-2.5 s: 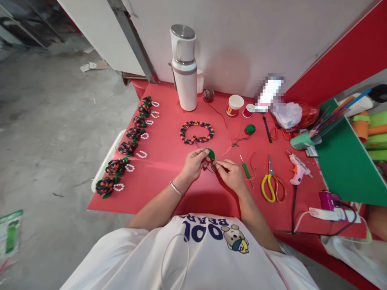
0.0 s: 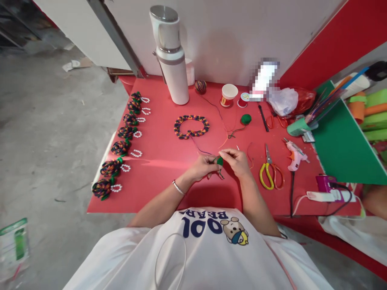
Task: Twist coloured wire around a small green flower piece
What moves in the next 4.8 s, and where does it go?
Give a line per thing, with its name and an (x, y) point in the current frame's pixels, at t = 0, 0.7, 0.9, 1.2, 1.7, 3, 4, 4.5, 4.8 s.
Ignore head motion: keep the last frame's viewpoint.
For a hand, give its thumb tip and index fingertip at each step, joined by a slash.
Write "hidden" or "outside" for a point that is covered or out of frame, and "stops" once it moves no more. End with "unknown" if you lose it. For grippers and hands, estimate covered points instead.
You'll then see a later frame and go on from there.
small green flower piece: (220, 161) (221, 160) (222, 162) (222, 163) (224, 168) (219, 166) (222, 157) stops
thin coloured wire: (218, 172) (218, 170) (221, 170) (225, 161) (228, 163) (221, 157) (225, 154) stops
left hand: (224, 166)/(219, 168) (224, 163)/(221, 166) (225, 165)/(221, 166) (225, 167)/(221, 168) (227, 170)/(221, 172) (218, 155)/(216, 159) (224, 162)/(222, 158) (221, 161)/(220, 152) (220, 162)/(220, 152)
right hand: (221, 152)/(220, 154) (225, 149)/(225, 153) (228, 146)/(229, 151) (232, 141)/(233, 148) (245, 138)/(240, 144) (227, 147)/(223, 152) (227, 153)/(226, 147) (226, 148)/(224, 145) (227, 148)/(223, 147)

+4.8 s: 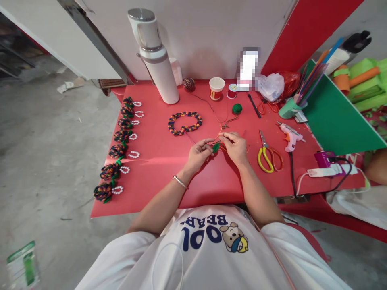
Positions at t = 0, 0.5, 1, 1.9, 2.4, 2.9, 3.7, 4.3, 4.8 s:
small green flower piece: (216, 148) (216, 147) (215, 143) (209, 141) (208, 143) (208, 144) (206, 141) (201, 138) (202, 139)
thin coloured wire: (218, 142) (218, 142) (220, 145) (212, 150) (210, 151) (211, 150) stops
left hand: (215, 150)/(215, 141) (214, 149)/(215, 141) (213, 144)/(212, 144) (211, 144)/(209, 141) (210, 144)/(205, 142) (205, 140)/(207, 145) (210, 141)/(208, 145) (206, 138)/(203, 144) (204, 137)/(202, 142)
right hand: (220, 135)/(217, 136) (221, 134)/(219, 134) (220, 135)/(218, 133) (213, 142)/(211, 140) (212, 144)/(209, 143) (212, 142)/(211, 141) (208, 145)/(207, 146) (209, 142)/(210, 146) (211, 140)/(210, 142)

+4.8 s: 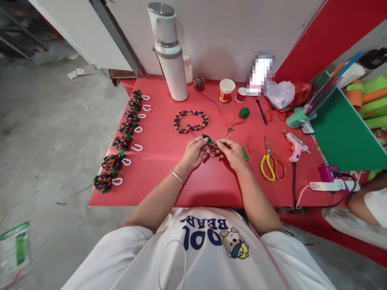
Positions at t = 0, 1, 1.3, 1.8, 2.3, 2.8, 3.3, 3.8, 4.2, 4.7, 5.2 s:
right hand: (216, 142)/(215, 143) (221, 137)/(218, 143) (221, 137)/(218, 143) (225, 138)/(228, 146) (215, 145)/(212, 144) (215, 148)/(212, 150) (214, 146)/(213, 149) (214, 147)/(213, 148) (216, 144)/(216, 147) (214, 145)/(213, 146) (215, 145)/(213, 146)

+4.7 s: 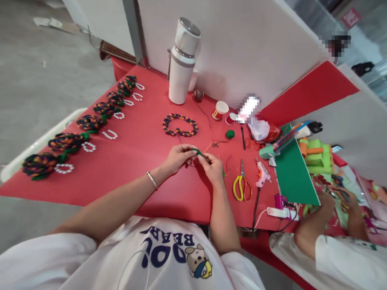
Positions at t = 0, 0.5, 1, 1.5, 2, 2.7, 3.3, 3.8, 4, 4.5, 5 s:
small green flower piece: (198, 152) (195, 151) (188, 145) (194, 151) (196, 151) (197, 150) (192, 145) (192, 146) (196, 151) (204, 154) (197, 152)
left hand: (199, 153)/(197, 151) (200, 152)/(197, 153) (196, 146)/(191, 144) (200, 153)/(196, 150) (198, 148)/(197, 148) (197, 148)/(197, 148) (196, 146)/(192, 150) (196, 145)/(191, 148) (202, 155)/(197, 154) (205, 163)/(200, 164) (199, 153)/(193, 153)
right hand: (199, 156)/(197, 156) (199, 156)/(197, 156) (203, 156)/(202, 151) (196, 158)/(197, 149) (198, 155)/(196, 158) (197, 155)/(195, 159) (195, 156)/(192, 157) (199, 155)/(192, 163) (202, 153)/(200, 150) (205, 152)/(203, 154) (206, 152)/(202, 153)

